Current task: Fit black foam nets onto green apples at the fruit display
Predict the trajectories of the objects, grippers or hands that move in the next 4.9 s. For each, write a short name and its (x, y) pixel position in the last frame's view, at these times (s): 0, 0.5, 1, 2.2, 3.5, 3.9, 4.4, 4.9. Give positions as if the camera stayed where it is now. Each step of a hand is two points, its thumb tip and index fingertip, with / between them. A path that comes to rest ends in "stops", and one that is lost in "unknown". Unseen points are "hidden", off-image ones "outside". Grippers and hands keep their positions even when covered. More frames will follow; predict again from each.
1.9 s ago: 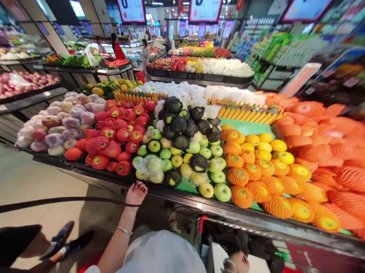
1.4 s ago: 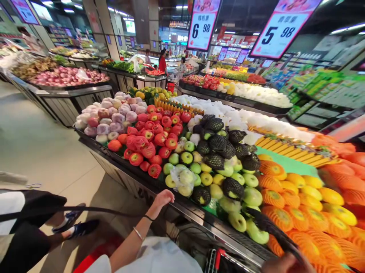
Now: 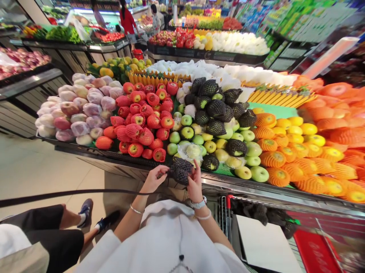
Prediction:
black foam net: (181, 170) (174, 169) (172, 167) (163, 170) (165, 172) (168, 179) (168, 174) (175, 176)
left hand: (168, 175)/(167, 171) (168, 173)/(167, 170) (170, 173)/(172, 173) (153, 172)/(154, 168) unknown
right hand: (186, 173)/(194, 160) (178, 176)/(187, 163) (174, 179)/(169, 170) (173, 176)/(173, 173) (176, 174)/(176, 166) (173, 180)/(165, 170) (176, 176)/(173, 165) (178, 171)/(175, 161)

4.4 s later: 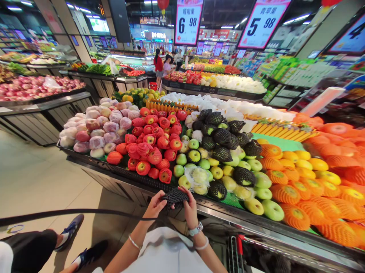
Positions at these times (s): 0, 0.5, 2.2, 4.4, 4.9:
black foam net: (175, 196) (182, 199) (153, 184) (170, 181) (168, 180)
large green apple: (254, 165) (254, 165) (254, 165) (228, 171) (184, 180)
left hand: (168, 201)/(168, 201) (172, 207)/(177, 203) (149, 183)/(152, 180) (161, 181)/(161, 176) (170, 187)/(166, 187)
right hand: (182, 201)/(180, 187) (185, 194)/(183, 183) (250, 174)/(248, 171) (226, 178)/(231, 162) (188, 184)/(189, 173)

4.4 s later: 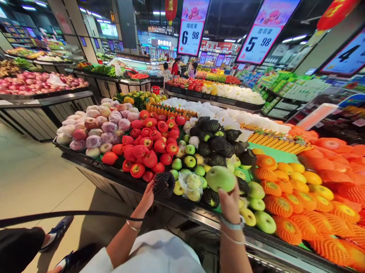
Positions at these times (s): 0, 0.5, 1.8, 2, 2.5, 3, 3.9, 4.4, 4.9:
black foam net: (164, 185) (161, 184) (178, 192) (175, 192) (174, 193) (171, 195) (174, 195) (167, 198) (161, 201)
large green apple: (221, 179) (177, 186) (184, 191) (183, 191) (182, 192) (178, 191) (180, 190) (175, 193) (169, 196)
left hand: (154, 185)/(155, 180) (162, 191)/(158, 191) (181, 209)/(173, 185) (175, 202)/(173, 188) (171, 204)/(175, 186) (169, 204)/(170, 186) (173, 205)/(170, 182) unknown
right hand: (218, 186)/(225, 171) (181, 189)/(183, 178) (183, 196)/(187, 183) (182, 197)/(187, 183) (179, 197)/(186, 181) (177, 195)/(182, 181) (182, 190)/(182, 179) (181, 191)/(177, 182) (179, 193)/(179, 190)

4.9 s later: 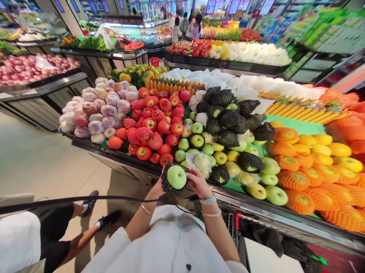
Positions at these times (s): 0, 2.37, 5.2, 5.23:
large green apple: (176, 177) (175, 180) (168, 182) (169, 181)
left hand: (168, 180)/(168, 165) (177, 175)/(179, 169) (160, 173)/(167, 170) (160, 173)/(167, 170)
right hand: (186, 173)/(186, 171) (182, 173)/(177, 174) (163, 196)/(174, 170) (165, 195)/(176, 170)

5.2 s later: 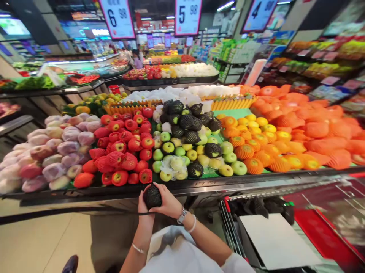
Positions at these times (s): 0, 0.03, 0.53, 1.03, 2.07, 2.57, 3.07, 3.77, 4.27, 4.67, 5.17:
black foam net: (152, 196) (154, 195) (227, 144) (221, 133) (222, 137) stops
large green apple: (152, 196) (154, 195) (227, 144) (221, 133) (222, 137) stops
black foam net: hidden hidden hidden hidden hidden hidden hidden (148, 185) (152, 188) (152, 185) (156, 186)
left hand: (141, 191)/(147, 185) (141, 191)/(147, 185) (146, 193)/(144, 185) (156, 203)/(153, 198) (177, 200)/(176, 195) (170, 209)/(169, 207) (159, 193)/(158, 192) (139, 192)/(140, 186) (143, 191)/(138, 187) (146, 191)/(144, 194) (160, 190)/(147, 187)
right hand: (149, 211)/(153, 181) (150, 209)/(155, 180) (223, 145)/(231, 137) (219, 139)/(220, 130) unknown

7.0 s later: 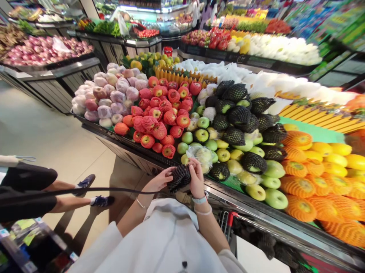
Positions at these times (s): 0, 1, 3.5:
green apple: (257, 152) (257, 152) (265, 146)
right hand: (190, 164)/(188, 159) (179, 177)/(184, 162) (259, 147)/(266, 146)

